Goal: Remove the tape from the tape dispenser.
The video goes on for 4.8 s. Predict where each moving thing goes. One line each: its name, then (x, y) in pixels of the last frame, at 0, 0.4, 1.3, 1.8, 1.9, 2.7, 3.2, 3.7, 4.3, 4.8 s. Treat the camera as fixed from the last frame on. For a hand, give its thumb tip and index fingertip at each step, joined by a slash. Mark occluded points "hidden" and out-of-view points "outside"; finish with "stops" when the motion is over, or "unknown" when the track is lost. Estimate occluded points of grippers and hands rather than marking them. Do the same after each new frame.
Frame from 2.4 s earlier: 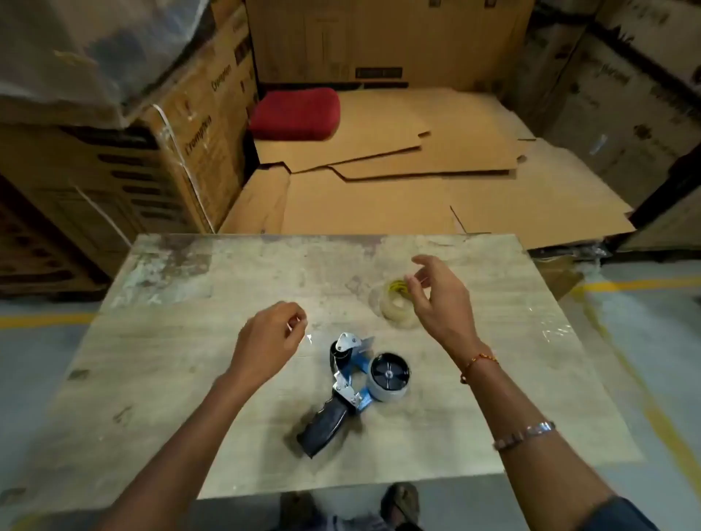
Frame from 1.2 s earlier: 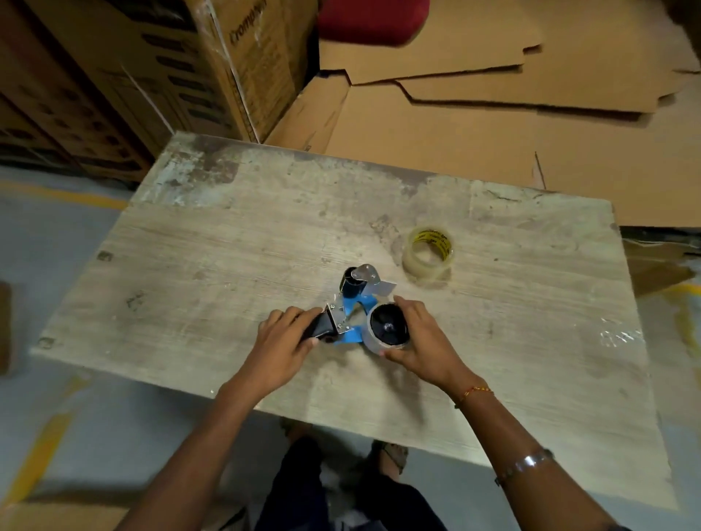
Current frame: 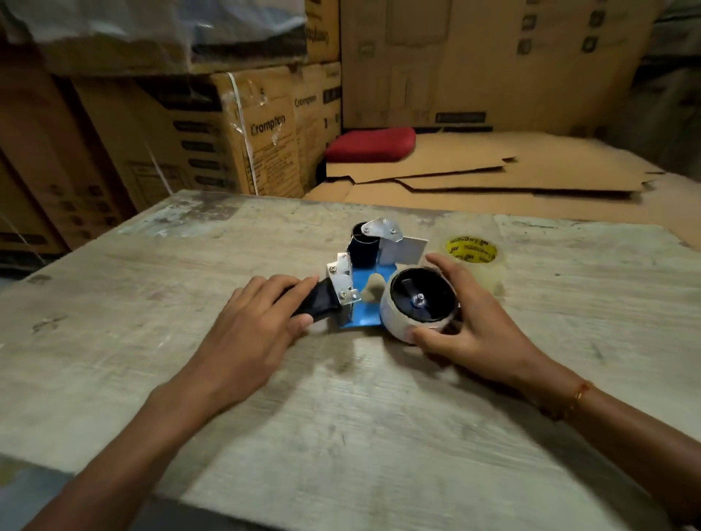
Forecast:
blue tape dispenser with black handle: (353, 291) (355, 353) (350, 384) (352, 376) (351, 375) (359, 354) (370, 347) (376, 342) (356, 363) (359, 355)
nearly empty white tape roll: (418, 304) (453, 356) (421, 452) (423, 432) (421, 430) (411, 404) (399, 418) (398, 411) (395, 438) (390, 435)
left hand: (306, 313)/(311, 278) (300, 328)/(320, 311) (364, 385)/(351, 277) (365, 388)/(353, 284) (365, 386)/(353, 286) (371, 322)/(346, 316) (356, 347)/(349, 362) (362, 337)/(351, 341) (392, 450)/(375, 395) (386, 426)/(381, 401)
right hand: (409, 333)/(421, 257) (452, 324)/(454, 297) (394, 457)/(434, 331) (395, 438)/(440, 324) (395, 437)/(437, 321) (446, 357)/(440, 378) (426, 354)/(436, 385) (426, 354)/(432, 378) (419, 430)/(419, 401) (404, 444)/(404, 394)

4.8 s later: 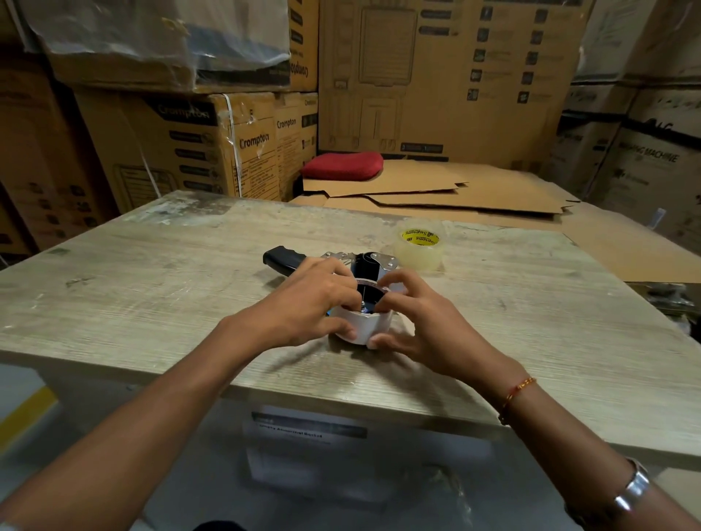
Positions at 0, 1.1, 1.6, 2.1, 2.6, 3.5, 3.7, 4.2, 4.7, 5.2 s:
blue tape dispenser with black handle: (344, 267) (350, 266) (335, 273) (328, 273) (332, 270) (330, 268) (334, 268) (325, 269) (329, 268) (340, 280)
nearly empty white tape roll: (361, 313) (368, 308) (361, 309) (354, 306) (347, 307) (345, 305) (346, 306) (353, 308) (353, 300) (384, 235)
left hand: (358, 332)/(355, 317) (355, 340)/(356, 313) (364, 350)/(333, 273) (369, 349)/(348, 285) (365, 349)/(341, 272) (360, 339)/(337, 277) (359, 347)/(334, 268) (377, 352)/(346, 260) (369, 345)/(354, 274) (365, 345)/(349, 284)
right hand: (370, 341)/(370, 313) (359, 324)/(363, 298) (348, 331)/(373, 265) (351, 329)/(366, 270) (325, 324)/(354, 266) (325, 321)/(353, 265) (318, 319)/(357, 258) (337, 318)/(360, 261) (337, 306)/(365, 258) (386, 229)/(414, 209)

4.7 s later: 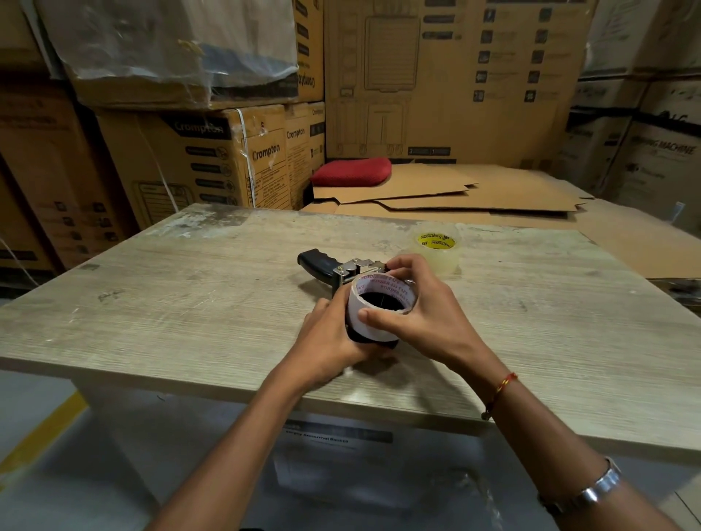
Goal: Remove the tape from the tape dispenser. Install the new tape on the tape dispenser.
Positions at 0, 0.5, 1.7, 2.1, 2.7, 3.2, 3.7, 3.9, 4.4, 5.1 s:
blue tape dispenser with black handle: (350, 275) (361, 287) (372, 266) (361, 249) (354, 236) (348, 246) stops
nearly empty white tape roll: (380, 307) (411, 243) (501, 310) stops
clear tape roll with yellow core: (436, 251) (436, 251) (436, 251) (433, 252) (426, 244) (383, 292) (368, 298) (375, 301) (372, 310) (340, 293)
left hand: (394, 350)/(375, 280) (390, 350)/(370, 290) (396, 309)/(380, 264) (391, 286)/(374, 257) (387, 267)/(380, 239) (373, 278)/(365, 257) (355, 289)/(355, 268) (360, 289)/(360, 273) (372, 311)/(363, 274) (298, 275)/(345, 283)
right hand: (362, 313)/(387, 264) (410, 236)/(435, 215) (475, 298)/(495, 272) (438, 255)/(435, 241) (437, 243)/(436, 243) (406, 291)/(394, 270) (399, 312)/(380, 305) (394, 298)/(390, 310) (402, 311)/(382, 309) (382, 311)/(359, 296)

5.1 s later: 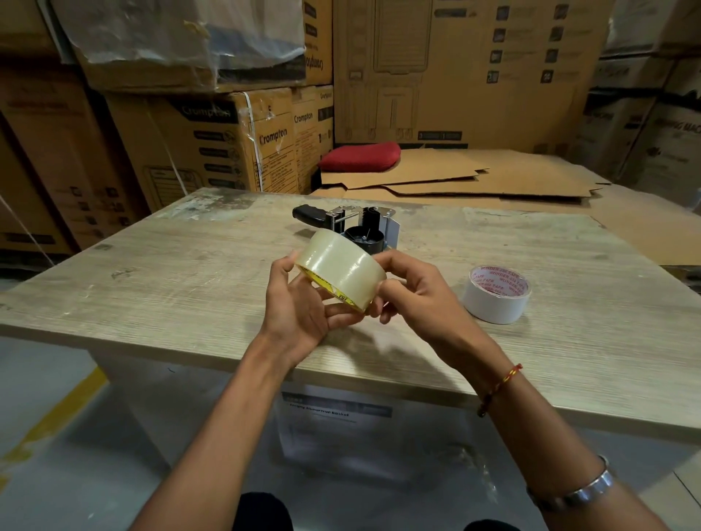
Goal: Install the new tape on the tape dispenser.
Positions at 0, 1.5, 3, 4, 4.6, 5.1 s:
clear tape roll with yellow core: (341, 270) (348, 289) (378, 276) (371, 274) (367, 276) (359, 278)
left hand: (299, 252)/(346, 261) (345, 285)/(324, 251) (372, 281)/(373, 262) (367, 284)/(361, 256) (365, 279)/(358, 255) (352, 275)/(358, 258)
right hand: (380, 287)/(357, 272) (377, 290)/(362, 274) (394, 275)/(405, 250) (375, 268)/(374, 257) (379, 266)/(379, 263) (375, 273)/(373, 249)

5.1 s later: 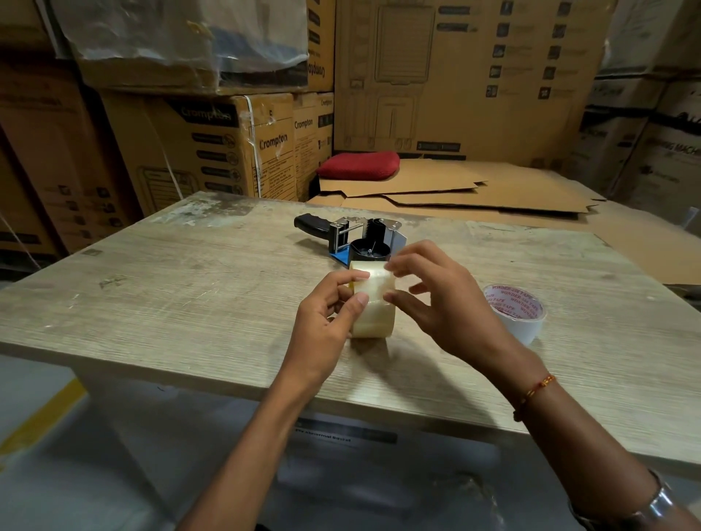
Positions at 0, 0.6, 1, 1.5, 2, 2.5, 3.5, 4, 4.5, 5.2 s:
blue tape dispenser with black handle: (350, 239) (350, 239) (350, 239) (350, 239) (350, 239) (357, 243) (369, 275) (359, 283) (359, 311) (366, 329)
clear tape roll with yellow core: (371, 299) (372, 299) (371, 302) (376, 307) (388, 311) (436, 282) (464, 288) (460, 287) (440, 286) (450, 279)
left hand: (363, 294)/(369, 276) (365, 292)/(369, 271) (368, 283)/(368, 276) (356, 256)/(355, 260) (347, 251)/(349, 258) (359, 247)/(359, 229) (377, 255)/(365, 253) (363, 288)/(332, 267) (359, 333)/(331, 309) (369, 296)/(350, 256)
right hand: (387, 293)/(385, 267) (394, 277)/(393, 277) (389, 270)/(387, 268) (379, 297)/(368, 311) (387, 293)/(380, 309) (447, 264)/(432, 284) (475, 273)/(456, 285) (467, 275)/(452, 285) (445, 299)/(446, 303) (464, 270)/(449, 284)

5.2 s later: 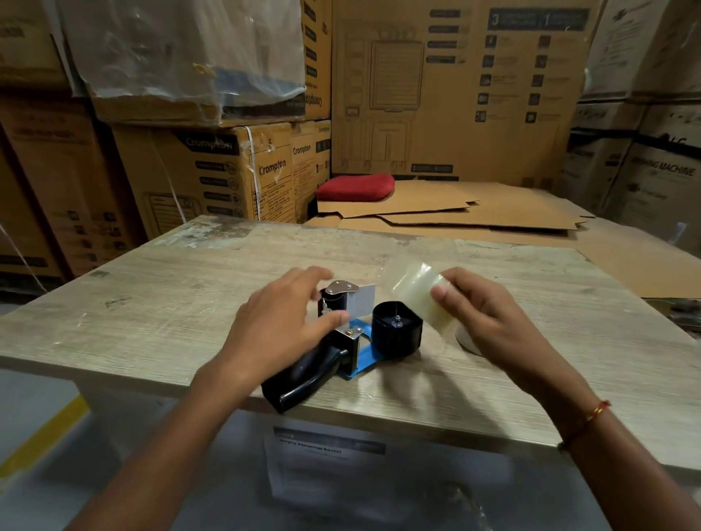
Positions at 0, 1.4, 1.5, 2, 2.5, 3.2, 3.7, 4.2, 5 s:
blue tape dispenser with black handle: (350, 342) (348, 339) (346, 339) (355, 349) (360, 351) (358, 350) (358, 351) (358, 354) (384, 354)
clear tape roll with yellow core: (423, 293) (413, 297) (405, 303) (400, 308) (402, 308) (396, 313) (397, 315) (397, 328) (374, 310)
left hand: (351, 310)/(335, 274) (347, 264)/(342, 269) (345, 284)/(346, 281) (342, 302)/(346, 294) (378, 306)/(369, 293) (351, 314)/(351, 317) (348, 310)/(353, 316) (351, 303)/(371, 300) (342, 303)/(348, 309)
right hand: (434, 285)/(423, 298) (395, 311)/(434, 246) (389, 319)/(422, 253) (391, 326)/(409, 266) (395, 328)/(410, 261) (384, 330)/(398, 260) (388, 336)/(403, 274) (387, 350)/(397, 291) (381, 316)/(381, 321)

